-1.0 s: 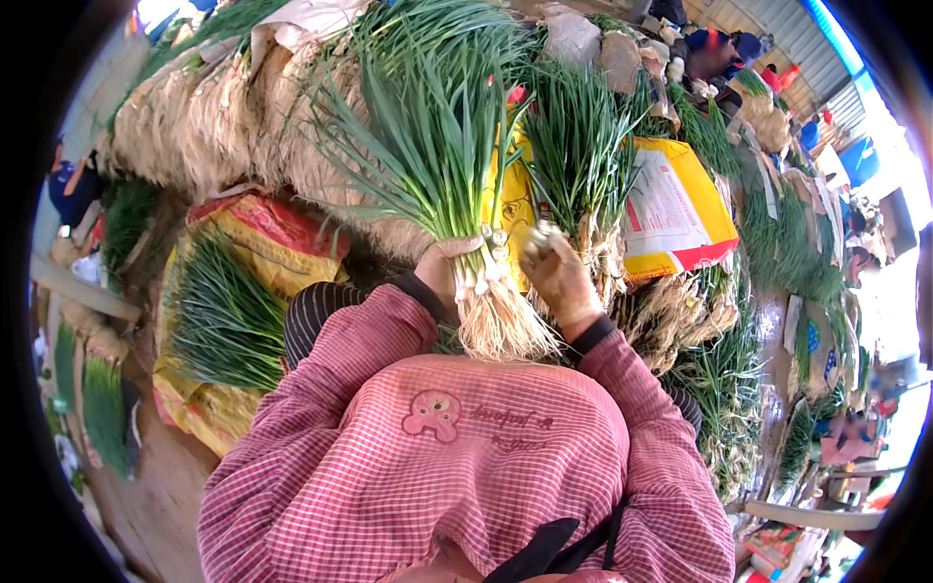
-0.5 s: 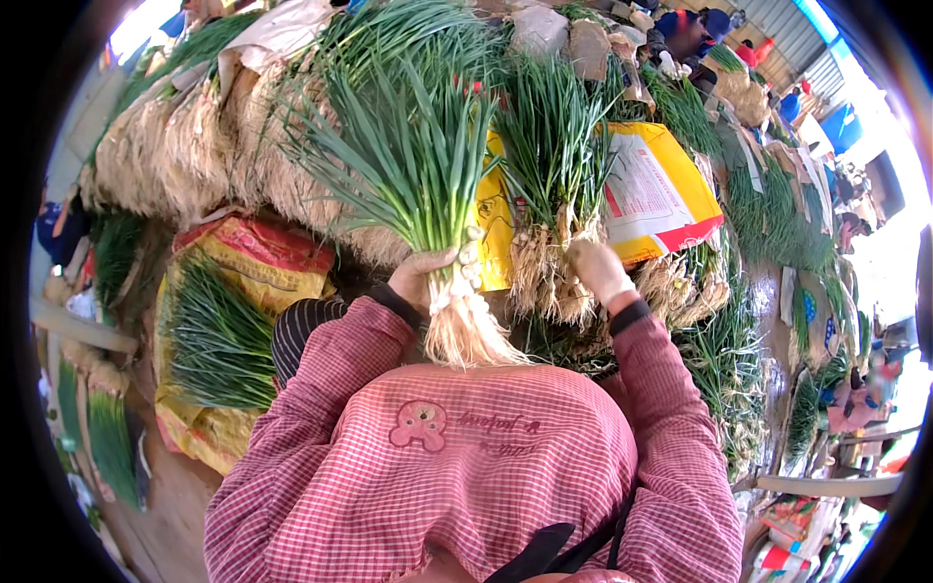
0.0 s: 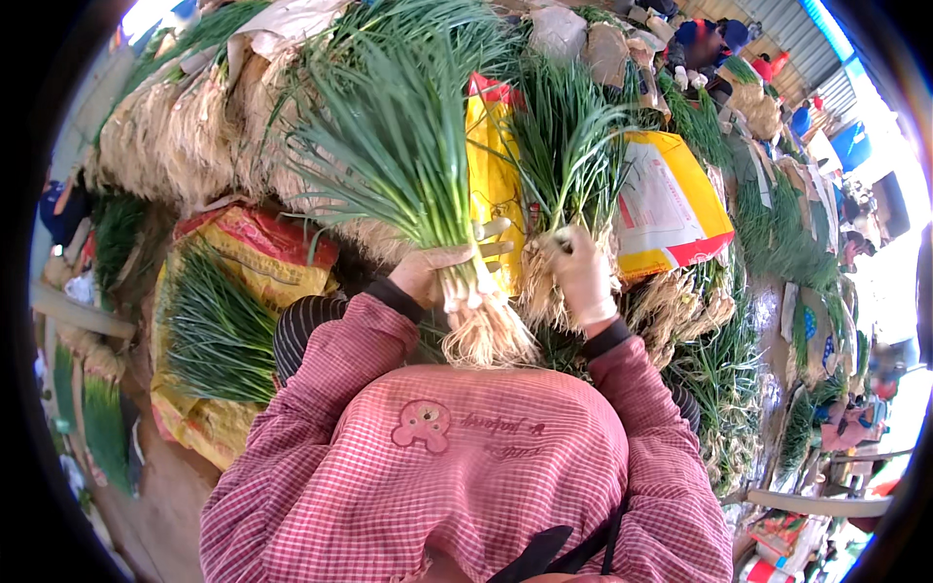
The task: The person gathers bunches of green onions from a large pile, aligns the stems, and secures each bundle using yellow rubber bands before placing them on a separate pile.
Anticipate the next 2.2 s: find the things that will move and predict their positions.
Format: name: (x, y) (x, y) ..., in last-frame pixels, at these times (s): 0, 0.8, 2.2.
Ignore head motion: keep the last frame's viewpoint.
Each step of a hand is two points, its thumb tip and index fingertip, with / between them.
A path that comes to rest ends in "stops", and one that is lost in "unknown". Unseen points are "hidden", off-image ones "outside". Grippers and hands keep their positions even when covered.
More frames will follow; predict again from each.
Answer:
bunch of trimmed green onions: (440, 216) (445, 227) (440, 239)
left hand: (473, 247)/(486, 232) (461, 256)/(487, 247) (448, 272)/(481, 247)
right hand: (550, 237)/(555, 242) (566, 258)/(568, 259) (703, 258)/(698, 247)

